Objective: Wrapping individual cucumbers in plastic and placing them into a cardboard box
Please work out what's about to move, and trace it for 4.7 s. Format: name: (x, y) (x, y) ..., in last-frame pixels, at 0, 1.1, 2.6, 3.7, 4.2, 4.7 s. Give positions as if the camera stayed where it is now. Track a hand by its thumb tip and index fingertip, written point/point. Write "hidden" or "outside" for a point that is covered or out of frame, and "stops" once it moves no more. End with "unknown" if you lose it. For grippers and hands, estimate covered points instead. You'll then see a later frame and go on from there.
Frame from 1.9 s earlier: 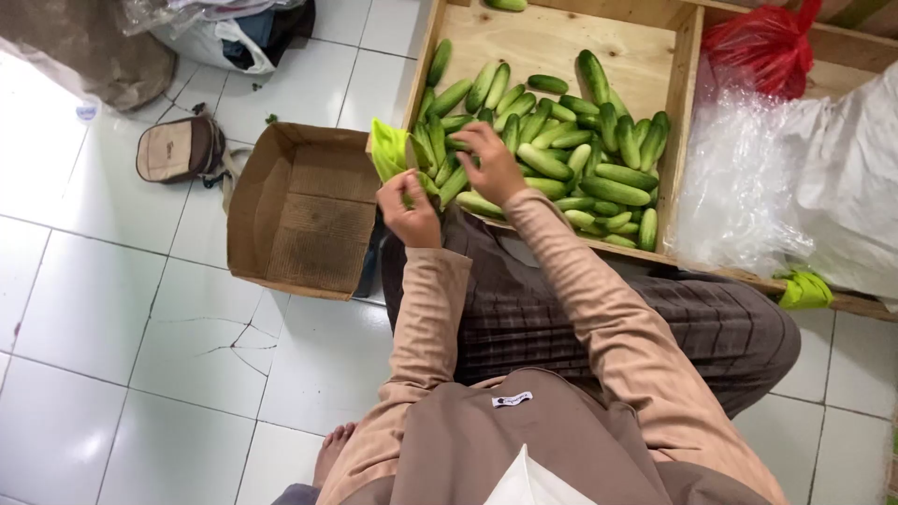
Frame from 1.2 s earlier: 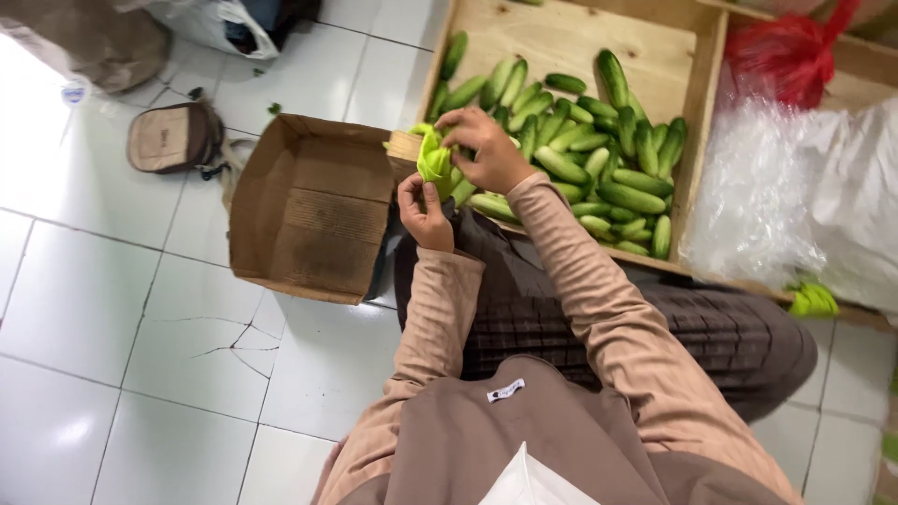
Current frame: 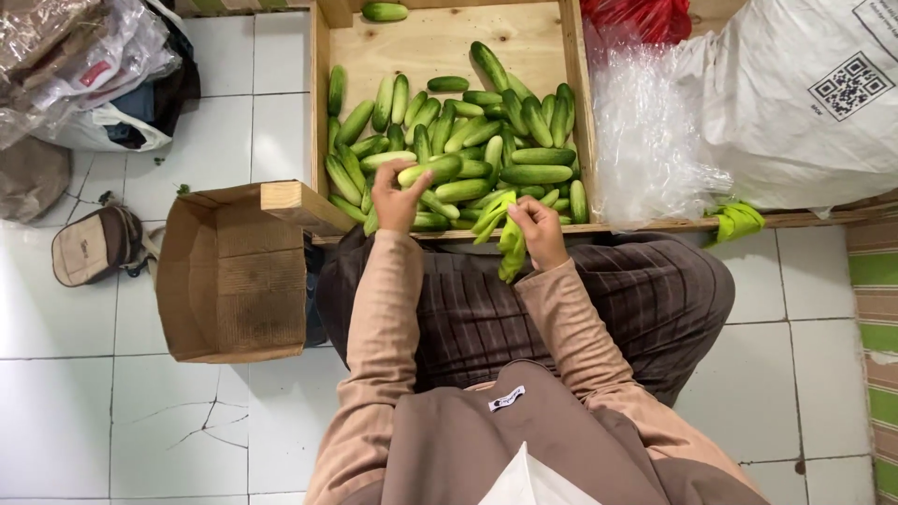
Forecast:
lime green cloth: (504, 229) (460, 218) (472, 220) (496, 213) (494, 219) (509, 219)
green cucumber: (429, 171) (471, 215) (475, 206) (474, 211) (471, 211) hidden
left hand: (434, 172)/(414, 164) (454, 206)/(475, 223) (461, 210)/(475, 208) (474, 218)/(484, 234) (476, 214)/(485, 240) (502, 236)/(507, 237)
right hand: (510, 204)/(518, 223) (460, 220)/(468, 193) (481, 207)/(472, 180) (478, 213)/(500, 194) (527, 232)/(505, 184) (529, 198)/(511, 197)

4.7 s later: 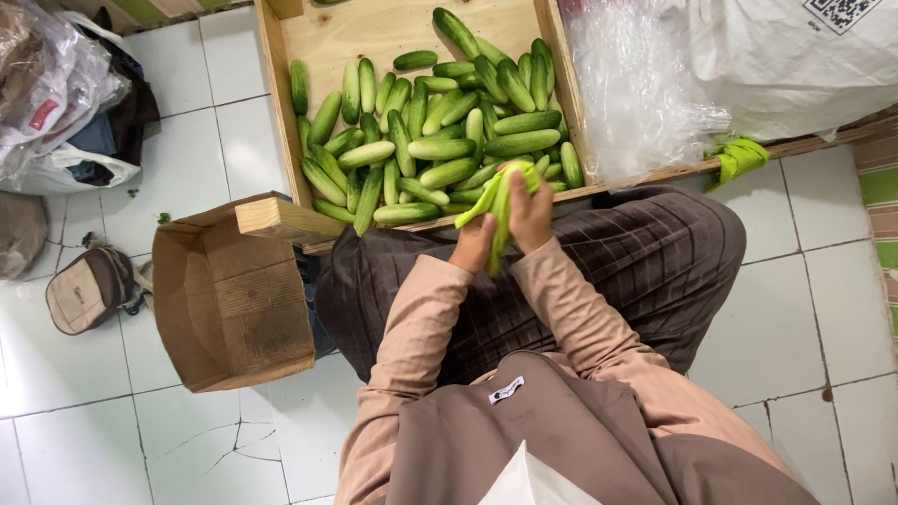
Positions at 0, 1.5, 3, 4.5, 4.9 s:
lime green cloth: (500, 201) (504, 228) (504, 200) (505, 217) (520, 214)
green cucumber: hidden (481, 188) (500, 197) (499, 185) (488, 187)
left hand: (496, 216)/(501, 216) (471, 183)/(478, 164) (488, 212)/(499, 186) (477, 198)/(490, 189) (505, 213)/(516, 200)
right hand: (517, 176)/(498, 178) (509, 181)/(501, 208) (496, 207)/(507, 158) (510, 196)/(512, 153) (539, 165)/(507, 178)

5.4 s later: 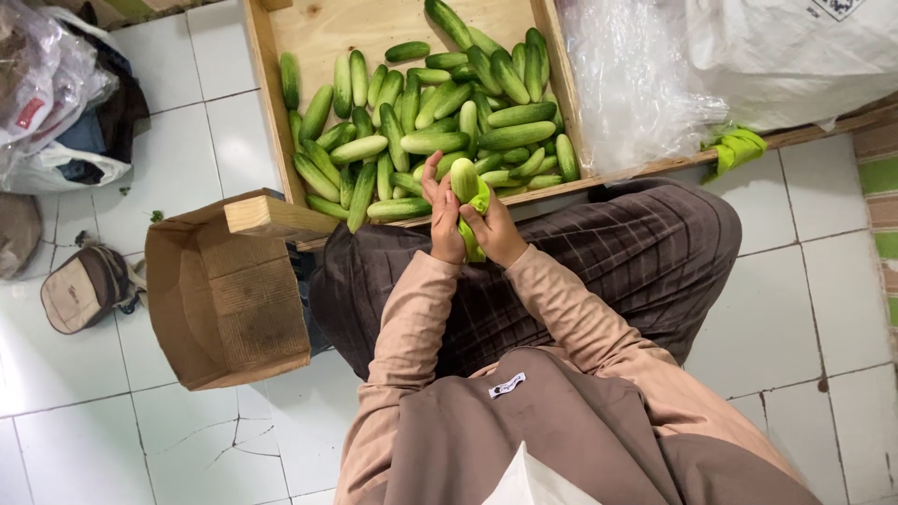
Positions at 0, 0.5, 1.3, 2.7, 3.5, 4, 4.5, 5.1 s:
lime green cloth: (474, 224) (431, 213) (249, 220) (263, 217) stops
green cucumber: (464, 182) (382, 195) (225, 264) (648, 159) (665, 149) (697, 151) (595, 182) (563, 194)
small clear plastic bag: hidden hidden hidden hidden (594, 117) (599, 179) (546, 142) (478, 195)
left hand: (448, 193)/(463, 163) (375, 197)/(382, 168) (249, 243)/(236, 252) (579, 139)/(563, 132) (586, 115)/(580, 118) (552, 192)/(552, 190) (555, 149)/(563, 148) (494, 191)/(480, 187)
right hand: (462, 204)/(463, 184) (440, 181)/(442, 198) (238, 174)/(219, 163) (639, 175)/(639, 160) (653, 164)/(656, 152) (648, 152)/(675, 149) (562, 201)/(581, 183) (552, 215)/(554, 173)

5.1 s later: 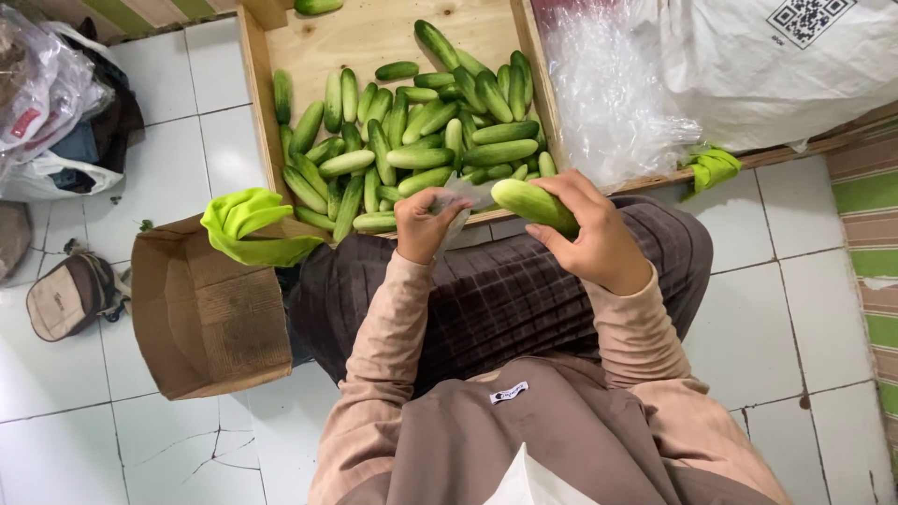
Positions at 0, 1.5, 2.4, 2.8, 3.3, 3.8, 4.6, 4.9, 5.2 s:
green cucumber: (536, 205) (557, 203) (524, 206) (492, 204) (480, 204) (468, 197) (468, 218) (478, 230) (469, 247)
small clear plastic bag: (459, 206) (459, 205) (470, 203) (474, 214) (476, 217) (463, 207) (460, 206) (471, 199) (468, 215)
left hand: (474, 202)/(460, 198) (474, 207)/(464, 200) (488, 216)/(466, 192) (498, 233)/(486, 201) (465, 202)/(483, 184) (449, 197)/(475, 172) (462, 198)/(482, 190) (478, 201)/(480, 219) (487, 212)/(478, 245)
right hand: (526, 225)/(527, 184) (549, 219)/(564, 187) (524, 228)/(518, 190) (499, 215)/(489, 180) (476, 197)/(471, 167) (470, 208)/(481, 176) (472, 187)/(477, 194) (473, 200)/(493, 152) (461, 196)/(460, 192)

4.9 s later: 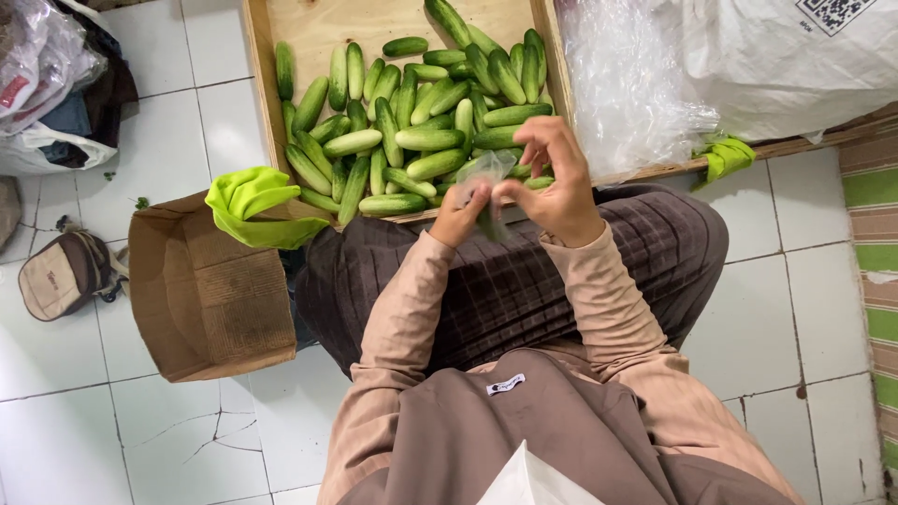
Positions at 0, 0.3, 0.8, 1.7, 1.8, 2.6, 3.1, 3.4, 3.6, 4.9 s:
green cucumber: (488, 217) (478, 235) (472, 238) (471, 238) (470, 241) hidden hidden hidden hidden hidden
small clear plastic bag: (485, 185) (481, 202) (481, 182) (488, 183) (486, 188) (499, 206) (493, 207) (494, 194) (496, 198) (525, 172)
left hand: (489, 187)/(490, 206) (499, 199)/(488, 233) (492, 190)/(485, 232) (493, 194)/(483, 231) (488, 196)/(481, 234) (504, 203)/(505, 202) (497, 206)/(494, 216) (495, 197)/(491, 200) (493, 202)/(487, 196) (507, 156)/(502, 153)
right hand: (492, 187)/(515, 137) (477, 182)/(476, 179) (507, 171)/(514, 135) (514, 165)/(513, 142) (488, 217)/(482, 150) (488, 186)/(489, 190) (497, 210)/(493, 186) (511, 190)/(512, 191) (503, 199)/(512, 198) (506, 178)/(504, 179)

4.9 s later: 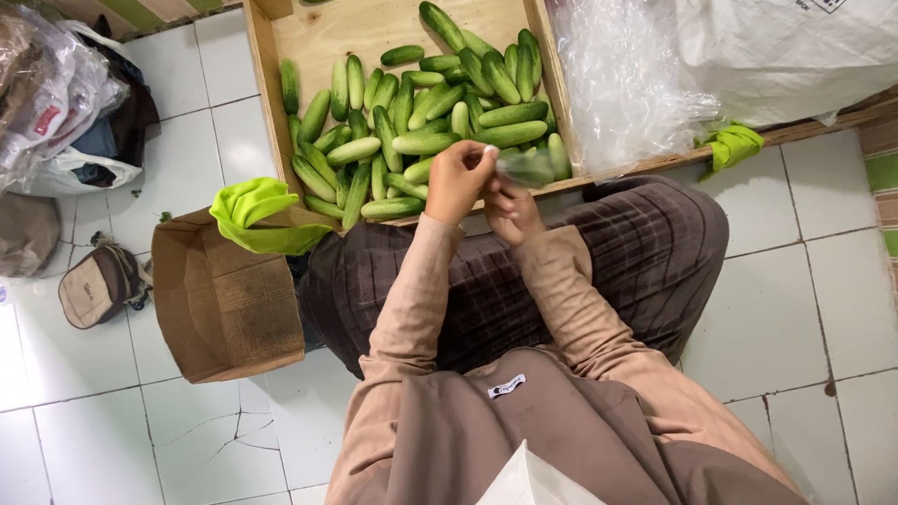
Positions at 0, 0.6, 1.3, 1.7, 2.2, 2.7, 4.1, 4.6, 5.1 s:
small clear plastic bag: (516, 168) (469, 170) (462, 169) (469, 173) (472, 187) (482, 193) (476, 196) (466, 197) (476, 198)
left hand: (497, 154)/(493, 151) (465, 178)/(462, 174) (467, 180)/(465, 176) (468, 184)/(474, 182) (477, 197)/(478, 192) (482, 195)/(483, 191) (479, 199)/(471, 192) (464, 193)/(461, 183) (480, 198)/(477, 184)
right hand: (499, 176)/(496, 177) (469, 185)/(469, 180) (467, 187)/(461, 183) (473, 184)/(468, 187) (472, 193)/(472, 182) (487, 184)/(493, 189) (477, 190)/(480, 192) (472, 192)/(471, 172) (480, 179)/(479, 186)

